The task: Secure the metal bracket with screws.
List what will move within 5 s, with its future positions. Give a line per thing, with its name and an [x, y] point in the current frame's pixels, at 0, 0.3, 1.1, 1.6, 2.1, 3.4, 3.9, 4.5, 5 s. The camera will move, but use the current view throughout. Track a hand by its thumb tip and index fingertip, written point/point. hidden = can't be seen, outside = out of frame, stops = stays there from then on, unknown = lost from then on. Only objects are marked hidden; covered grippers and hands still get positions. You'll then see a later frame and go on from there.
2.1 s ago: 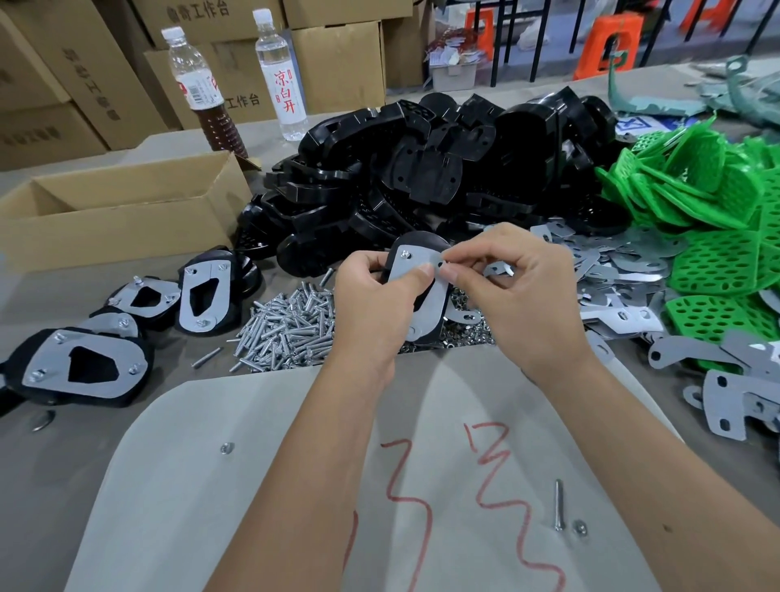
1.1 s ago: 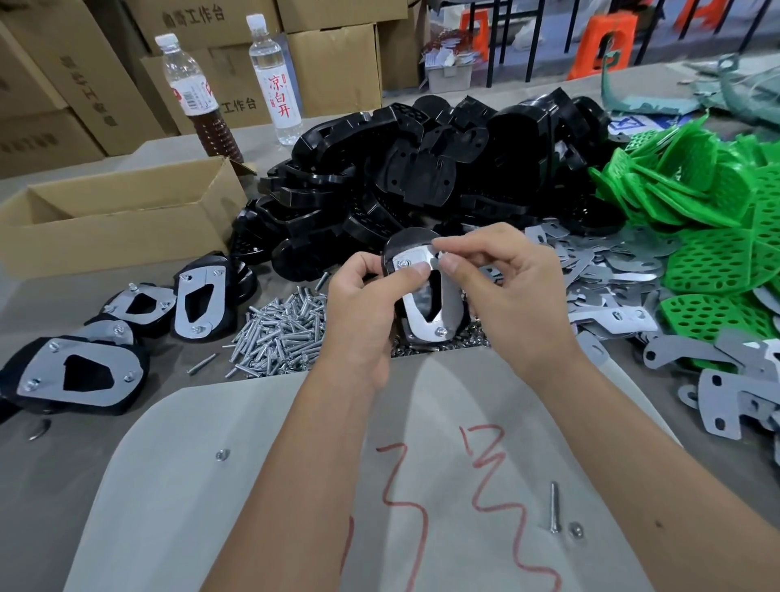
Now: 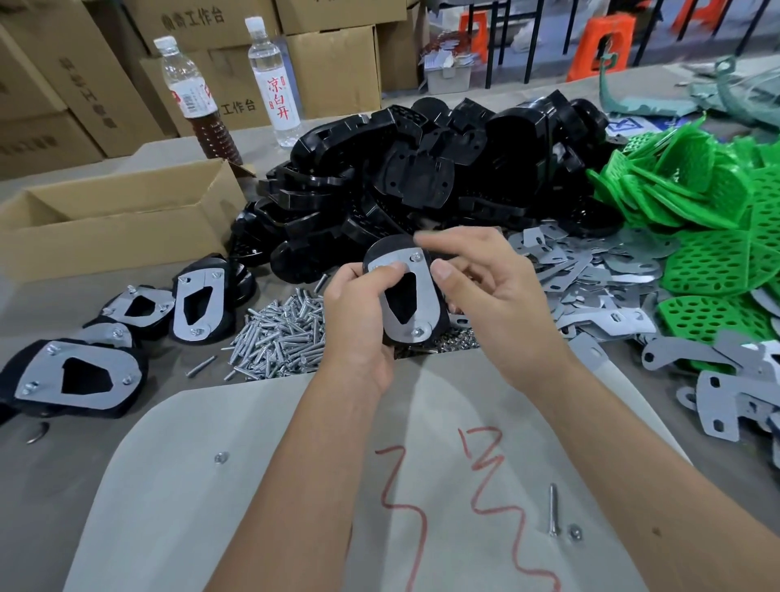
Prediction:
black plastic pedal with metal bracket and green perforated plate: [406, 293] [405, 293] [443, 283] [444, 280] [439, 281] [455, 283] [472, 285] [446, 277] [433, 254]
left hand: [406, 270]/[389, 274] [403, 269]/[389, 271] [449, 268]/[414, 278] [449, 276]/[424, 271] [439, 264]/[415, 272] [466, 277]/[433, 277] [490, 277]/[455, 233] [422, 272]/[417, 250] [413, 262]/[399, 229]
right hand: [436, 264]/[420, 244] [428, 269]/[424, 252] [470, 236]/[478, 268] [471, 247]/[478, 268] [463, 247]/[472, 266] [487, 237]/[490, 278] [471, 266]/[445, 275] [463, 248]/[448, 237] [447, 264]/[443, 214]

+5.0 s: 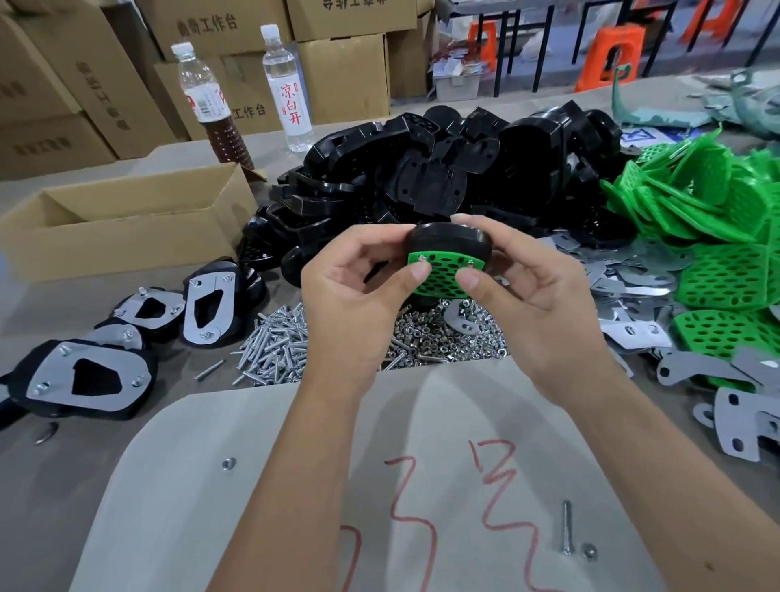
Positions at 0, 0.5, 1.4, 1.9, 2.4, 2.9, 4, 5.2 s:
black plastic pedal with metal bracket and green perforated plate: [447, 262] [455, 265] [463, 276] [477, 297] [473, 296] [463, 292] [448, 289] [445, 286]
left hand: [426, 270]/[413, 237] [438, 278]/[424, 244] [445, 278]/[430, 261] [445, 280]/[461, 250] [437, 290]/[459, 261] [443, 281]/[448, 258] [434, 275]/[426, 254] [444, 292]/[440, 255]
right hand: [461, 273]/[458, 223] [452, 287]/[459, 227] [454, 286]/[464, 237] [456, 272]/[470, 258] [458, 277]/[467, 257] [453, 274]/[456, 255] [463, 282]/[465, 254] [454, 292]/[450, 256]

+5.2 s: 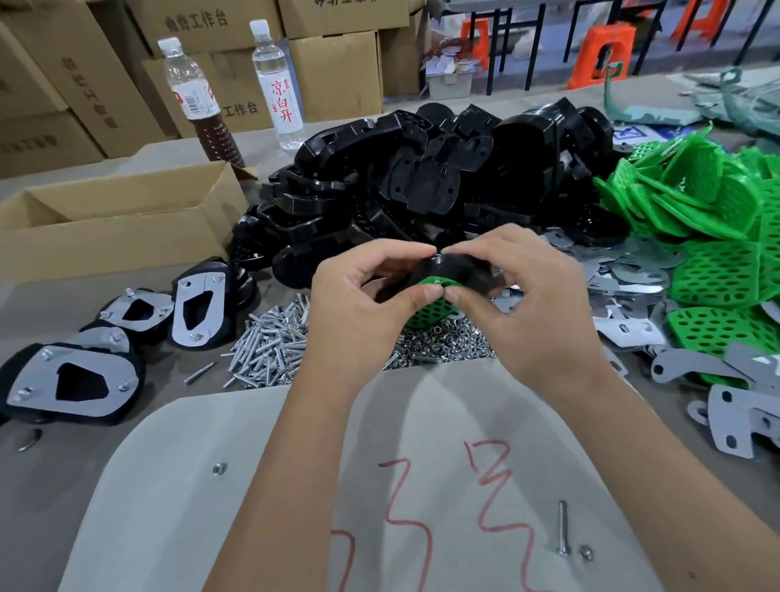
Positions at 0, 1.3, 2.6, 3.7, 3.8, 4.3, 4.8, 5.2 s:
black plastic pedal with metal bracket and green perforated plate: [439, 286] [450, 297] [455, 248] [436, 283] [426, 277] [435, 266] [442, 264] [422, 284]
left hand: [438, 292]/[433, 254] [439, 297]/[444, 274] [405, 255]/[405, 253] [434, 265]/[432, 268] [416, 252]/[419, 262] [412, 245]/[424, 246] [417, 251]/[429, 241] [412, 257]/[432, 281]
right hand: [448, 291]/[444, 255] [453, 286]/[453, 281] [472, 258]/[486, 237] [452, 286]/[446, 243] [446, 287]/[452, 233] [451, 272]/[454, 252] [468, 260]/[461, 232] [445, 299]/[442, 265]

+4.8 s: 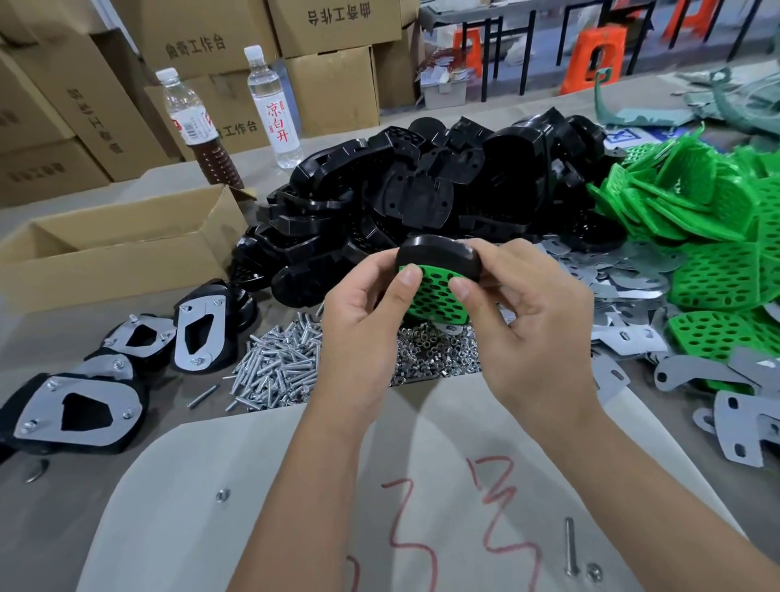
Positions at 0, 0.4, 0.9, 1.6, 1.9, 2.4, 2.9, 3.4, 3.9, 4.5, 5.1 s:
black plastic pedal with metal bracket and green perforated plate: [436, 280] [418, 300] [401, 288] [411, 282] [410, 280] [429, 276] [433, 275] [417, 275] [454, 291] [440, 282] [435, 303]
left hand: [411, 268]/[423, 258] [406, 274]/[428, 297] [396, 309]/[403, 305] [405, 299]/[412, 299] [405, 298]/[415, 293] [423, 293]/[434, 283] [422, 297]/[432, 288] [408, 293]/[418, 292] [384, 252]/[400, 278] [429, 295]/[434, 267] [422, 302]/[432, 275]
right hand: [462, 275]/[454, 247] [442, 314]/[436, 281] [426, 310]/[425, 288] [400, 322]/[406, 294] [418, 305]/[413, 286] [437, 295]/[425, 286] [432, 291]/[439, 299] [421, 306]/[434, 309] [476, 265]/[464, 253] [453, 292]/[452, 269] [447, 294]/[447, 280]

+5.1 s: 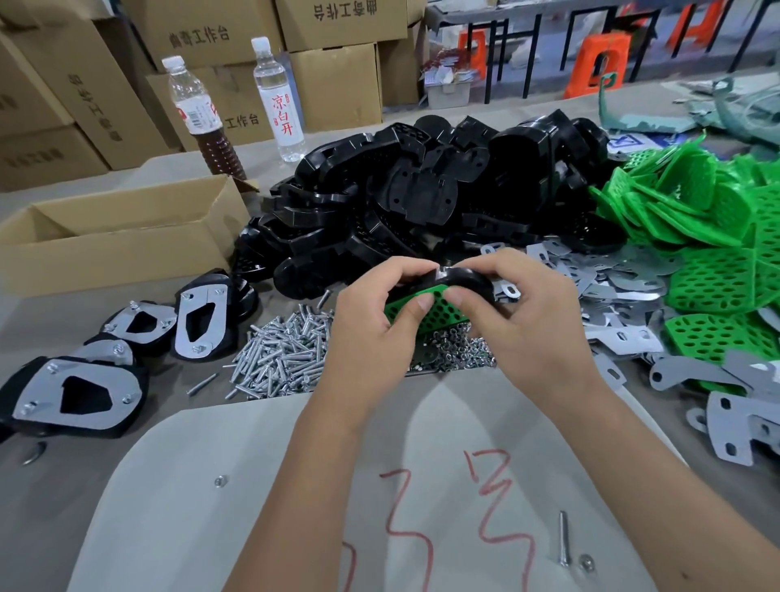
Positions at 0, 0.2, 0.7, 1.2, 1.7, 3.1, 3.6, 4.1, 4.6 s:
black plastic pedal with metal bracket and green perforated plate: [438, 298] [437, 300] [441, 300] [434, 307] [404, 303] [405, 304] [417, 308] [430, 309] [426, 298]
left hand: [424, 296]/[435, 270] [425, 299]/[432, 271] [428, 299]/[436, 275] [453, 304]/[439, 287] [428, 284]/[433, 281] [443, 290]/[440, 290] [436, 306]/[449, 303] [451, 298]/[457, 308] [410, 267]/[430, 277]
right hand: [450, 289]/[450, 275] [451, 292]/[451, 278] [445, 296]/[456, 290] [453, 293]/[449, 293] [447, 280]/[437, 266] [468, 256]/[434, 274] [461, 282]/[447, 278] [475, 268]/[463, 287] [407, 306]/[413, 239]

